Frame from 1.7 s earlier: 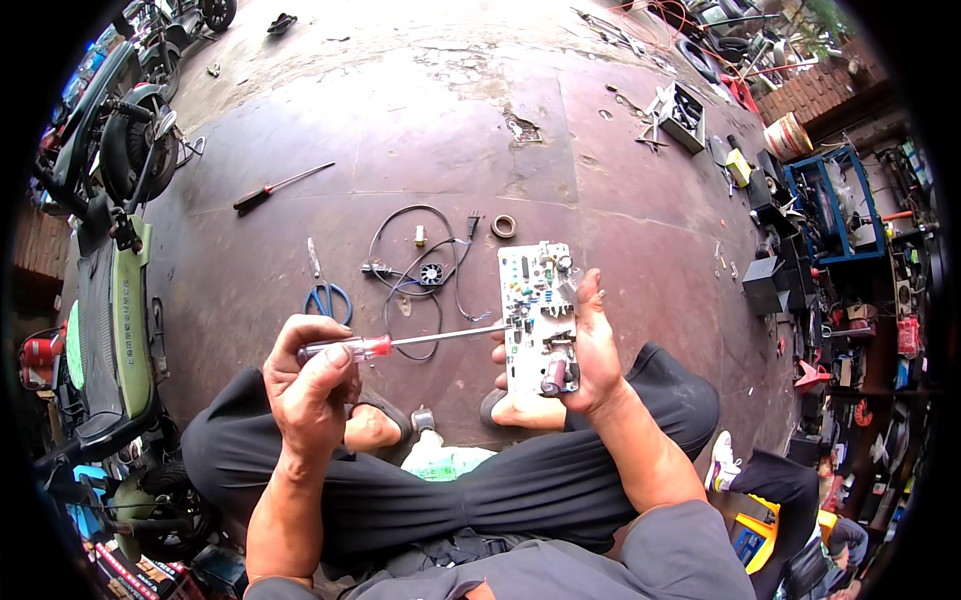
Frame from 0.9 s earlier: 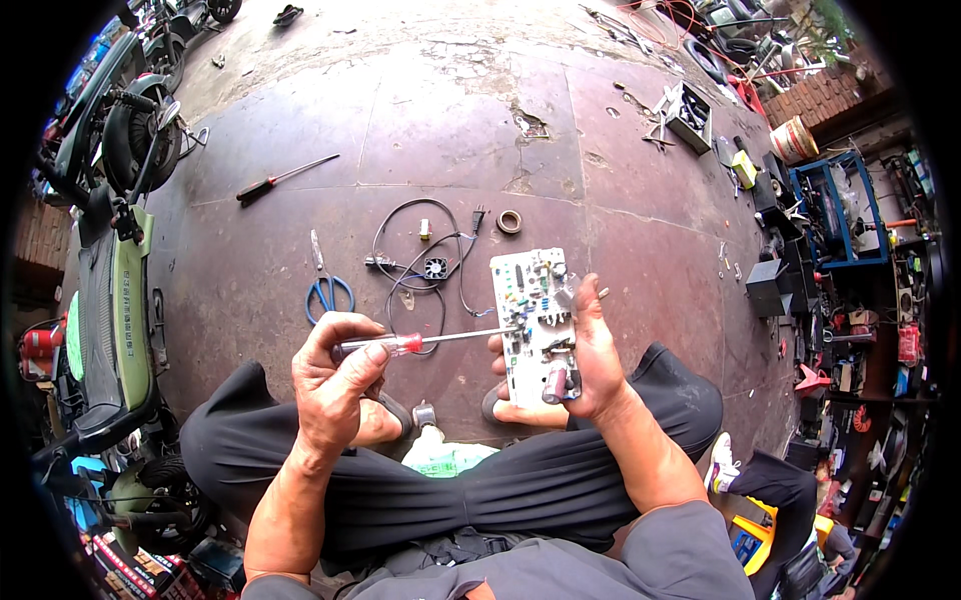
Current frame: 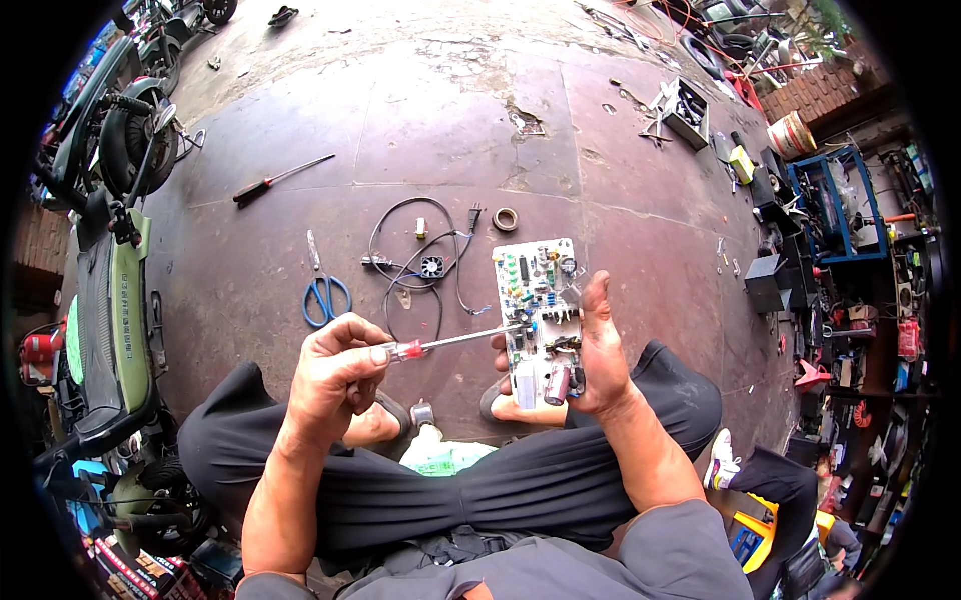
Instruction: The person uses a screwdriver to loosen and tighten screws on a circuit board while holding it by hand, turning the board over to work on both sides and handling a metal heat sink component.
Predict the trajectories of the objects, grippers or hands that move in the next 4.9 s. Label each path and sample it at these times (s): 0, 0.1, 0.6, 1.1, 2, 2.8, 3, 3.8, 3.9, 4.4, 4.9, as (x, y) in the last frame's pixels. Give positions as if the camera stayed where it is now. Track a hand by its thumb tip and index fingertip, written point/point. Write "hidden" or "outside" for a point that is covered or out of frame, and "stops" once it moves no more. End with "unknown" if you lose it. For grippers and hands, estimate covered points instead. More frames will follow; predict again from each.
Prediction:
white and green circuit board: (539, 321) (540, 320) (520, 348) (527, 327) (540, 321) (540, 320) (539, 320) (527, 329) (529, 329) (525, 335) (525, 338)
screwdriver with clear and red handle: (416, 348) (415, 349) (415, 367) (404, 342) (408, 349) (396, 349) (398, 350) (416, 369) (416, 371) (392, 350) (391, 352)
left hand: (383, 353)/(381, 345) (381, 353)/(379, 344) (379, 363)/(378, 352) (367, 353)/(362, 333) (374, 359)/(371, 343) (358, 352)/(354, 337) (359, 353)/(354, 338) (405, 405)/(393, 359) (408, 404)/(396, 360) (377, 380)/(359, 345) (379, 386)/(359, 343)
right hand: (610, 275)/(512, 298) (611, 276)/(510, 295) (585, 290)/(482, 326) (593, 281)/(496, 306) (608, 278)/(514, 295) (604, 279)/(516, 293) (604, 279)/(516, 291) (589, 287)/(502, 302) (589, 286)/(504, 302) (589, 287)/(497, 310) (588, 289)/(496, 312)

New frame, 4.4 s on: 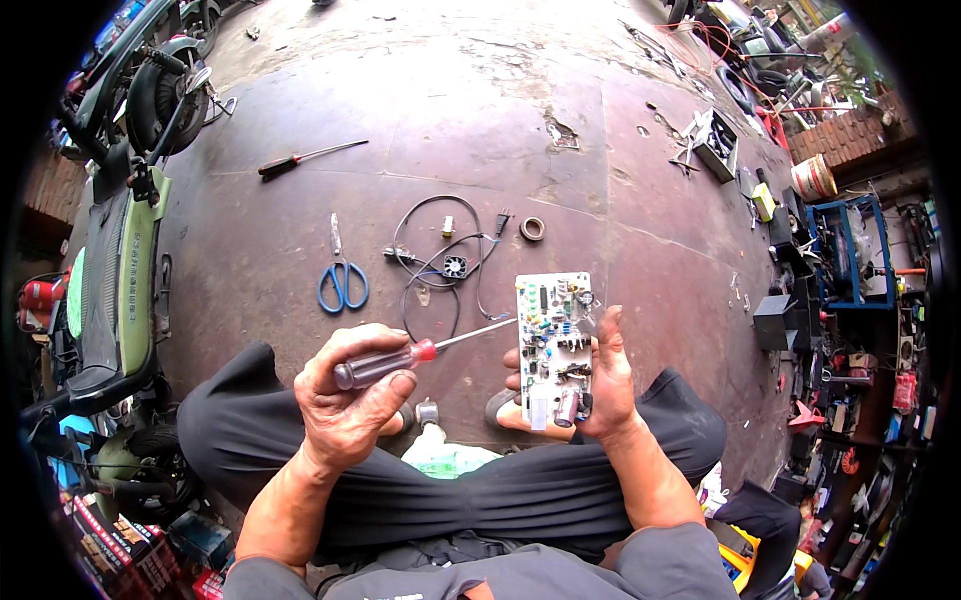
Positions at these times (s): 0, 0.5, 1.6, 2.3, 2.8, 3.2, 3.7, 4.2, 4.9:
white and green circuit board: (554, 348) (554, 351) (550, 353) (550, 353) (547, 354) (517, 345) (486, 381) (486, 383) (496, 390)
screwdriver with clear and red handle: (428, 349) (427, 351) (424, 344) (426, 348) (423, 345) (392, 323) (424, 340) (422, 361) (427, 365)
left hand: (408, 379)/(394, 340) (411, 385)/(395, 338) (409, 384)/(391, 336) (409, 385)/(392, 339) (405, 383)/(389, 337) (351, 333)/(358, 303) (416, 348)/(421, 323) (448, 374)/(443, 343) (454, 379)/(451, 349)
right hand: (621, 308)/(529, 320) (620, 311)/(527, 322) (617, 313)/(525, 325) (617, 313)/(525, 326) (614, 319)/(522, 329) (545, 379)/(526, 322) (483, 426)/(508, 329) (488, 424)/(501, 336) (501, 387)/(509, 349)

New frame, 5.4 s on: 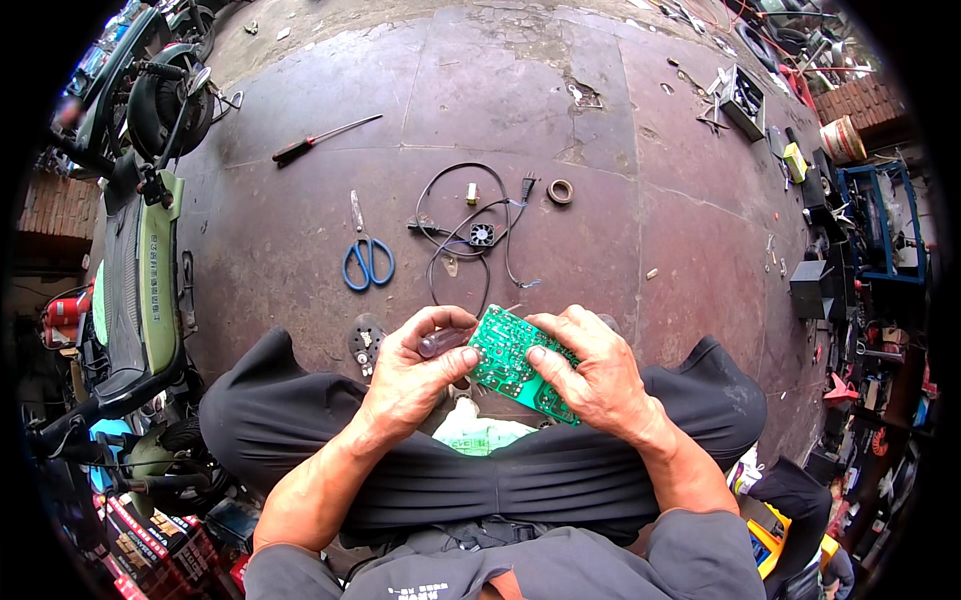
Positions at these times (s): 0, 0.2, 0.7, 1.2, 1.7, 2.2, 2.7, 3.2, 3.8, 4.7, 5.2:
white and green circuit board: (524, 363) (523, 362) (516, 345) (509, 326) (505, 322) stops
screwdriver with clear and red handle: (449, 339) (448, 338) (426, 323) (410, 311) (405, 309) stops
left hand: (478, 352)/(473, 321) (477, 351)/(472, 320) (453, 333)/(444, 300) (433, 318)/(423, 287) (428, 317)/(419, 287) (422, 316)/(412, 284) stops
right hand: (537, 357)/(537, 322) (540, 351)/(538, 320) (555, 339)/(551, 306) (568, 325)/(559, 298) (588, 311)/(569, 287) (557, 349)/(566, 284) (551, 364)/(568, 274) (554, 361)/(566, 272) (558, 355)/(571, 268) (553, 351)/(558, 289) (545, 355)/(553, 297)

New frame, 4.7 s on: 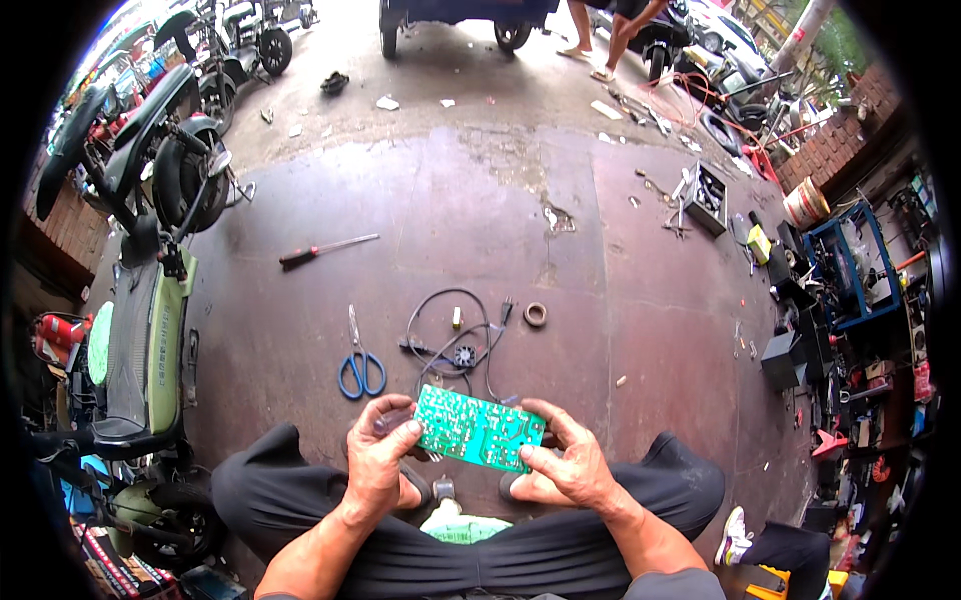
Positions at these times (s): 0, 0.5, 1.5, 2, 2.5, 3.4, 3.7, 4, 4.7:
white and green circuit board: (479, 429) (478, 431) (480, 440) (484, 439) (527, 413) (544, 403) stops
screwdriver with clear and red handle: (399, 415) (398, 416) (412, 421) (412, 419) (426, 422) (441, 439) (455, 449) stops
left hand: (415, 423)/(409, 402) (415, 423)/(406, 402) (430, 431)/(424, 409) (425, 422)/(424, 409) (422, 424)/(423, 412) (429, 457)/(430, 430) (442, 471)/(445, 444) stops
right hand: (523, 454)/(526, 404) (516, 457)/(523, 411) (489, 492)/(496, 425) (502, 464)/(496, 435) (554, 422)/(529, 417) (576, 404)/(555, 403) stops

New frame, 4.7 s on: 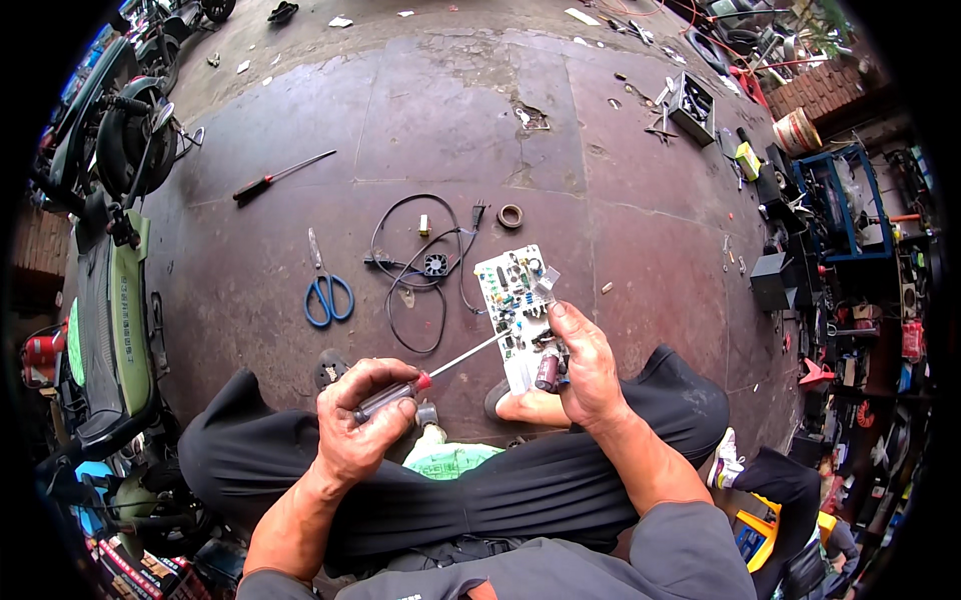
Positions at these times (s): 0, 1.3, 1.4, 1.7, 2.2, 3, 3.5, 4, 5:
white and green circuit board: (522, 319) (511, 330) (508, 330) (503, 329) (500, 325) (513, 332) (526, 326) (515, 332) (470, 389)
screwdriver with clear and red handle: (425, 381) (426, 381) (424, 381) (424, 379) (418, 374) (424, 381) (416, 392) (394, 335) (391, 335)
left hand: (409, 403)/(412, 376) (403, 395)/(412, 371) (402, 396)/(411, 370) (402, 394)/(411, 371) (396, 392)/(404, 367) (402, 398)/(411, 373) (389, 413)/(400, 382) (384, 372)/(398, 348) (413, 357)/(402, 327)
right hand: (559, 304)/(535, 312) (549, 324)/(522, 313) (549, 326)/(519, 314) (538, 351)/(510, 321) (545, 333)/(511, 309) (557, 308)/(519, 317) (559, 307)/(529, 314) (542, 320)/(522, 315) (497, 345)/(465, 355)

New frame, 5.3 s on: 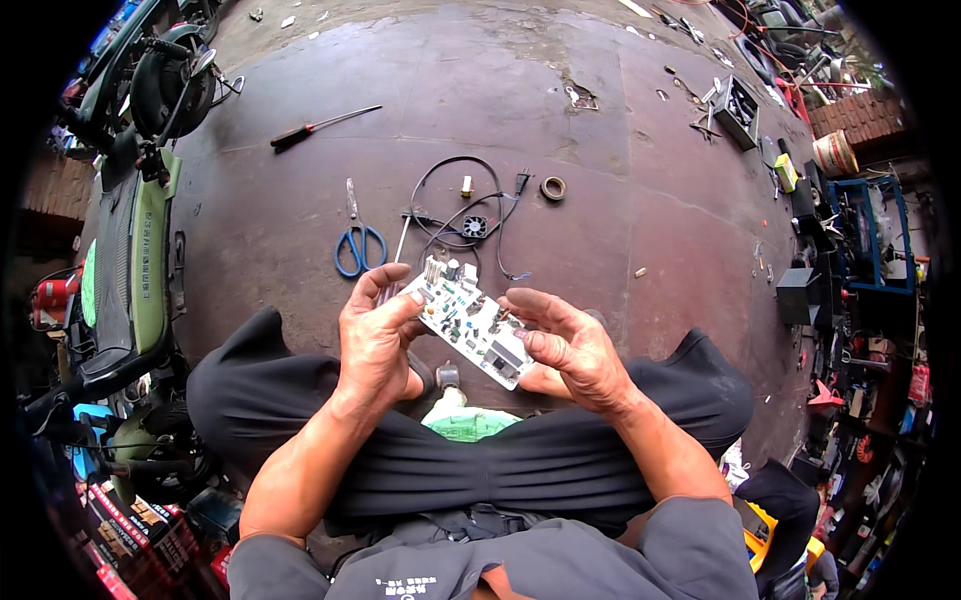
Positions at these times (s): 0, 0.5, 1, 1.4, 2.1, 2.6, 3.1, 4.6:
white and green circuit board: (470, 322) (488, 317) (533, 311) (540, 305) (533, 311) (537, 317) (539, 322) (587, 314)
screwdriver with clear and red handle: (392, 279) (402, 276) (417, 258) (471, 316) (508, 344) (503, 340) (463, 352) (515, 350)
left hand: (419, 296)/(407, 267) (429, 297)/(418, 270) (439, 314)/(438, 273) (465, 370)/(474, 315) (478, 384)/(490, 336) (466, 378)/(478, 333) (427, 372)/(439, 335) (492, 371)/(504, 344)
right hand: (540, 324)/(516, 297) (580, 293)/(532, 281) (598, 270)/(561, 278) (599, 272)/(570, 275) (595, 273)/(567, 280) (593, 274)/(566, 284) (592, 273)/(567, 286) (692, 269)/(626, 246)

